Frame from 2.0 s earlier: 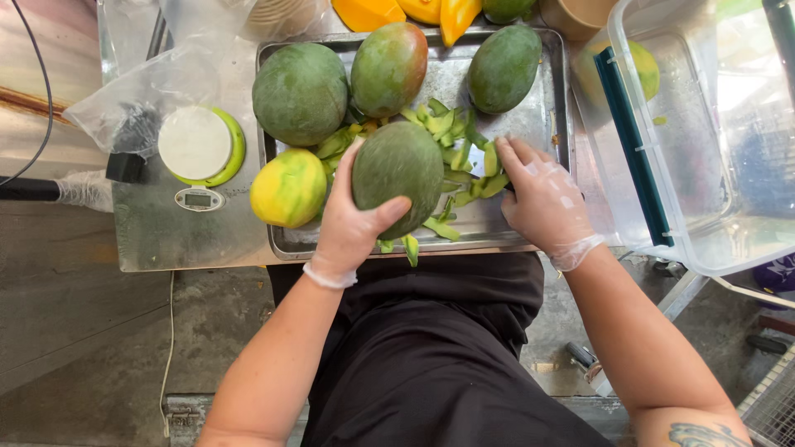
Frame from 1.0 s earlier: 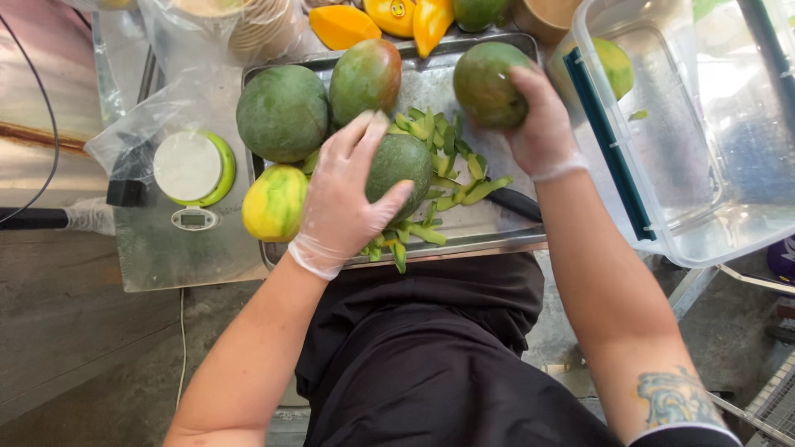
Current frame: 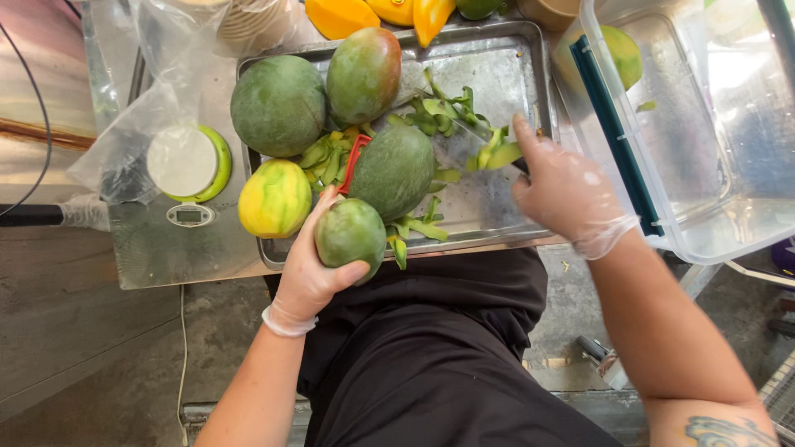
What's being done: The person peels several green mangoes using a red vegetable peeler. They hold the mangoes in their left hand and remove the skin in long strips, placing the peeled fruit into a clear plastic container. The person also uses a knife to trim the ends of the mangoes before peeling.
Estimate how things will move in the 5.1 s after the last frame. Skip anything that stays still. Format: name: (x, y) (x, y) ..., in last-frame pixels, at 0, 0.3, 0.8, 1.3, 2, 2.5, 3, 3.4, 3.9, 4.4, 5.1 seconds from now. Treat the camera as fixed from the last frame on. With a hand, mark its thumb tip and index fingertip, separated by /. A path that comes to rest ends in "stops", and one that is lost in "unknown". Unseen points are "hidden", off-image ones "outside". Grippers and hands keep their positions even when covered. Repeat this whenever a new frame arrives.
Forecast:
large dark green mango: (391, 171) (391, 171) (437, 95) (441, 60) stops
small green mango: (350, 237) (388, 218) (426, 156) (422, 149) (392, 187) (391, 187) (392, 189) (409, 187) (412, 188) (412, 180) (410, 188)
black-handled knife: (491, 140) (472, 105) (511, 127) (502, 149) (452, 202) (432, 184) (431, 193) (470, 201) (452, 189) (441, 172) (475, 167)
left hand: (366, 266)/(333, 189) (411, 253)/(372, 181) (454, 189)/(400, 122) (436, 188)/(396, 104) (409, 216)/(370, 148) (411, 207)/(370, 145) (407, 214)/(373, 153) (422, 218)/(392, 151) (428, 210)/(396, 148) (425, 207)/(394, 143) (425, 219)/(394, 149)
right hand: (525, 183)/(522, 120) (501, 157)/(508, 94) (518, 140)/(506, 157) (513, 197)/(516, 178) (472, 224)/(480, 217) (449, 201)/(459, 204) (446, 204)/(455, 207) (476, 204)/(482, 207) (470, 212)/(480, 216) (460, 198)/(469, 199) (491, 185)/(496, 174)

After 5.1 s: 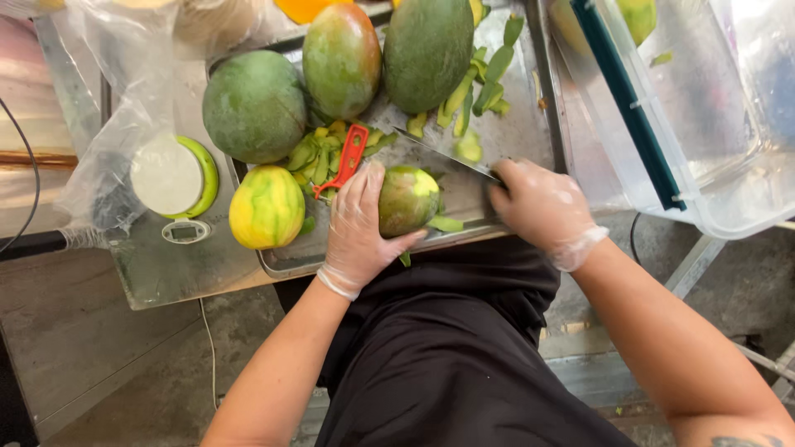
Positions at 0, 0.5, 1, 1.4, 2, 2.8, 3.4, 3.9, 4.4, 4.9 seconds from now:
small green mango: (404, 200) (395, 220) (366, 231) (321, 243) (356, 224) (361, 226) (364, 205) (370, 218) (353, 228) (352, 224)
red vegetable peeler: (348, 159) (348, 159) (348, 159) (346, 158) (423, 151) (389, 186) (423, 178) (411, 212) (422, 157) (366, 222)
left hand: (423, 232)/(380, 164) (414, 248)/(371, 190) (323, 236)/(352, 193) (262, 254)/(310, 207) (309, 210)/(348, 190) (405, 256)/(321, 192) (395, 240)/(336, 169) (399, 253)/(345, 181) (387, 257)/(324, 207) (385, 252)/(319, 201)
right hand: (492, 187)/(496, 173) (461, 214)/(469, 160) (387, 290)/(385, 205) (336, 169)/(381, 94) (414, 143)/(414, 133) (390, 168)/(379, 175) (405, 187)/(401, 180) (379, 226)/(381, 206) (393, 179)/(386, 179) (345, 243)/(344, 227)

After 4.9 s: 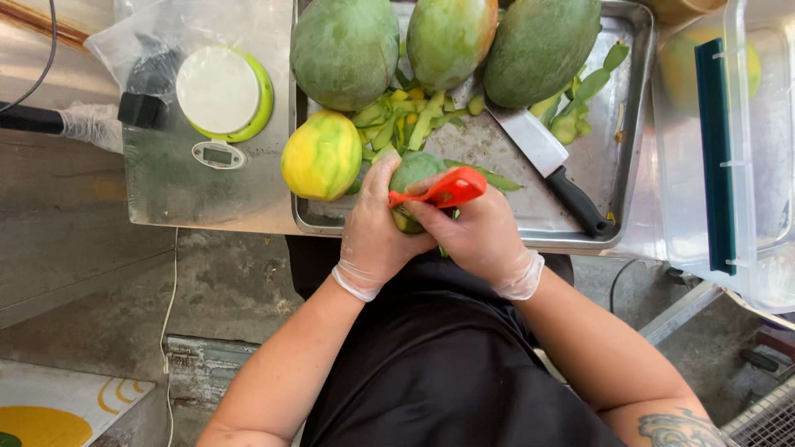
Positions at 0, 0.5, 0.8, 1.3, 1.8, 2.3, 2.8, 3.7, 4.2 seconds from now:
small green mango: (416, 189) (410, 193) (413, 199) (424, 191) (431, 187) (422, 177) (433, 174) (415, 192) (415, 190)
red vegetable peeler: (439, 191) (459, 142) (483, 127) (511, 159) (504, 124) (489, 139) (478, 180) (467, 171) (488, 154)
left hand: (437, 227)/(393, 154) (438, 221)/(381, 154) (440, 229)/(387, 163) (451, 219)/(398, 146) (457, 224)/(409, 145) (451, 224)/(397, 132) (453, 217)/(409, 134) (435, 231)/(388, 160) (441, 230)/(384, 155)
right hand: (415, 206)/(418, 190) (437, 150)/(430, 151) (459, 129)/(459, 130) (464, 158)/(468, 142) (477, 123)/(473, 121) (462, 146)/(457, 138) (446, 191)/(448, 177) (445, 156)/(451, 142) (456, 168)/(450, 160)

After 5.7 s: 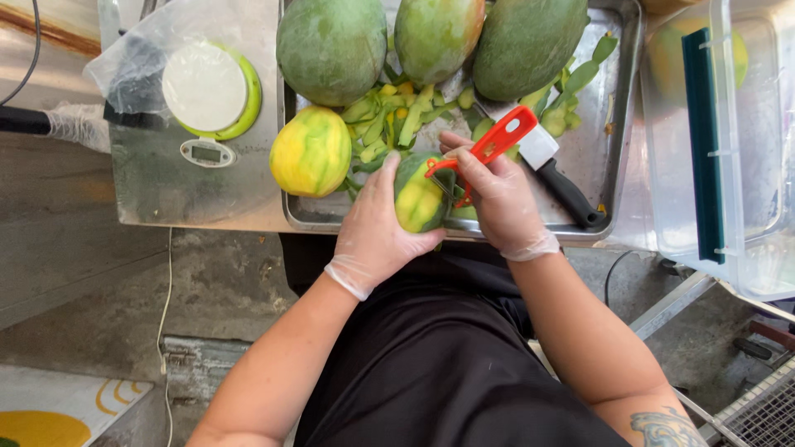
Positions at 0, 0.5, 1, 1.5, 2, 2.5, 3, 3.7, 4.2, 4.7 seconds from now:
small green mango: (421, 192) (421, 212) (423, 240) (446, 261) (425, 224) (431, 254) (423, 221) (452, 256) (420, 212) (424, 220)
red vegetable peeler: (484, 150) (494, 155) (480, 202) (488, 126) (493, 181) (457, 91) (523, 250) (475, 123) (539, 203) (478, 193)
yellow smiley sticker: hidden hidden hidden (421, 233) (412, 225) (403, 218) (394, 178) (438, 221) (395, 163) (405, 169)
left hand: (443, 233)/(391, 147) (346, 198)/(427, 172) (380, 222)/(426, 184) (408, 284)/(437, 200) (379, 208)/(423, 176) (382, 254)/(422, 192) (368, 196)/(434, 178) (423, 239)/(441, 192) (365, 184)/(420, 168) (390, 194)/(416, 168)
right hand: (470, 152)/(450, 145) (472, 169)/(450, 167) (443, 223)/(442, 209) (479, 126)/(456, 137) (459, 196)/(450, 185) (442, 95)/(440, 96) (476, 248)/(475, 222) (465, 121)/(447, 131) (490, 199)/(482, 198) (442, 207)/(439, 208)

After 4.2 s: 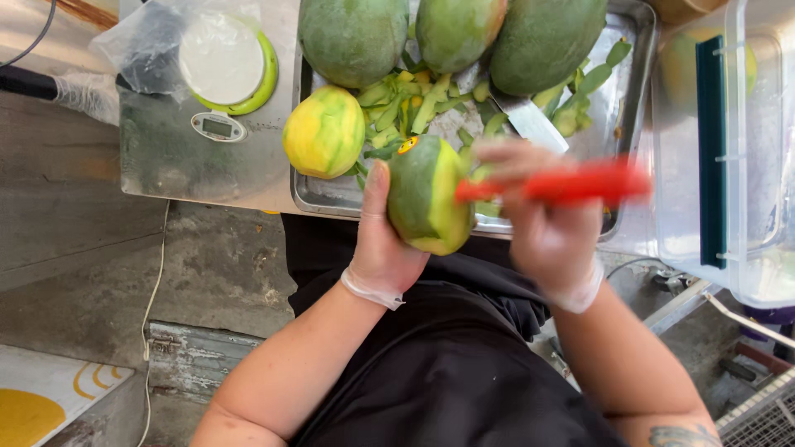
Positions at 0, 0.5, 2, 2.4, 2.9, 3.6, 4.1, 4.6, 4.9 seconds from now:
small green mango: (430, 195) (433, 203) (423, 190) (415, 198) (408, 204) (434, 238) (426, 220) (420, 222) (419, 220)
red vegetable peeler: (549, 186) (490, 173) (564, 106) (492, 162) (503, 140) (485, 123) (512, 169) (460, 220) (454, 218)
yellow smiley sticker: (407, 145) (418, 151) (409, 148) (419, 166) (405, 173) (440, 226) (446, 202) (452, 199) (449, 196)
left hand: (377, 164)/(432, 152) (402, 175)/(427, 152) (386, 170)/(424, 155) (395, 177)/(416, 147) (378, 190)/(410, 159) (411, 244)/(430, 185) (416, 223)/(416, 168) (435, 211)/(408, 170) (427, 203)/(407, 173)
right hand: (501, 181)/(493, 180) (455, 185)/(451, 188) (535, 120)/(517, 107) (475, 187)/(465, 161) (487, 159)/(489, 143) (469, 126)/(448, 138) (487, 173)/(489, 157) (478, 221)/(461, 197) (474, 221)/(463, 202)

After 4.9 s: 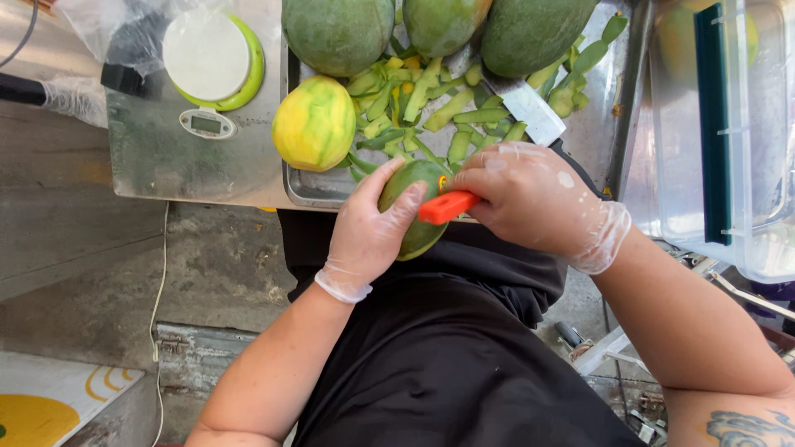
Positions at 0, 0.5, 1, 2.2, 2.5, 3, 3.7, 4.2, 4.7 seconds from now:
small green mango: (414, 209) (411, 204) (409, 194) (406, 196) (404, 198) (394, 191) (435, 257) (415, 179) (420, 173)
red vegetable peeler: (450, 205) (446, 196) (454, 161) (435, 128) (444, 142) (548, 105) (483, 129) (509, 166) (504, 161)
yellow smiley sticker: (443, 183) (440, 178) hidden hidden (435, 109) stops
left hand: (422, 191)/(400, 161) (419, 181)/(399, 158) (414, 170)/(395, 150) (404, 170)/(392, 153) (402, 172)/(391, 153) (361, 170)/(390, 151) (387, 255)/(436, 192) (367, 178)/(398, 132) (376, 148)/(422, 134)
right hand: (470, 208)/(458, 188) (465, 201)/(455, 186) (449, 176)/(460, 165) (456, 122)/(453, 116) (465, 138)/(441, 114) (516, 109)/(497, 98) (464, 134)/(438, 147) (509, 169)/(475, 191) (496, 161)/(468, 173)

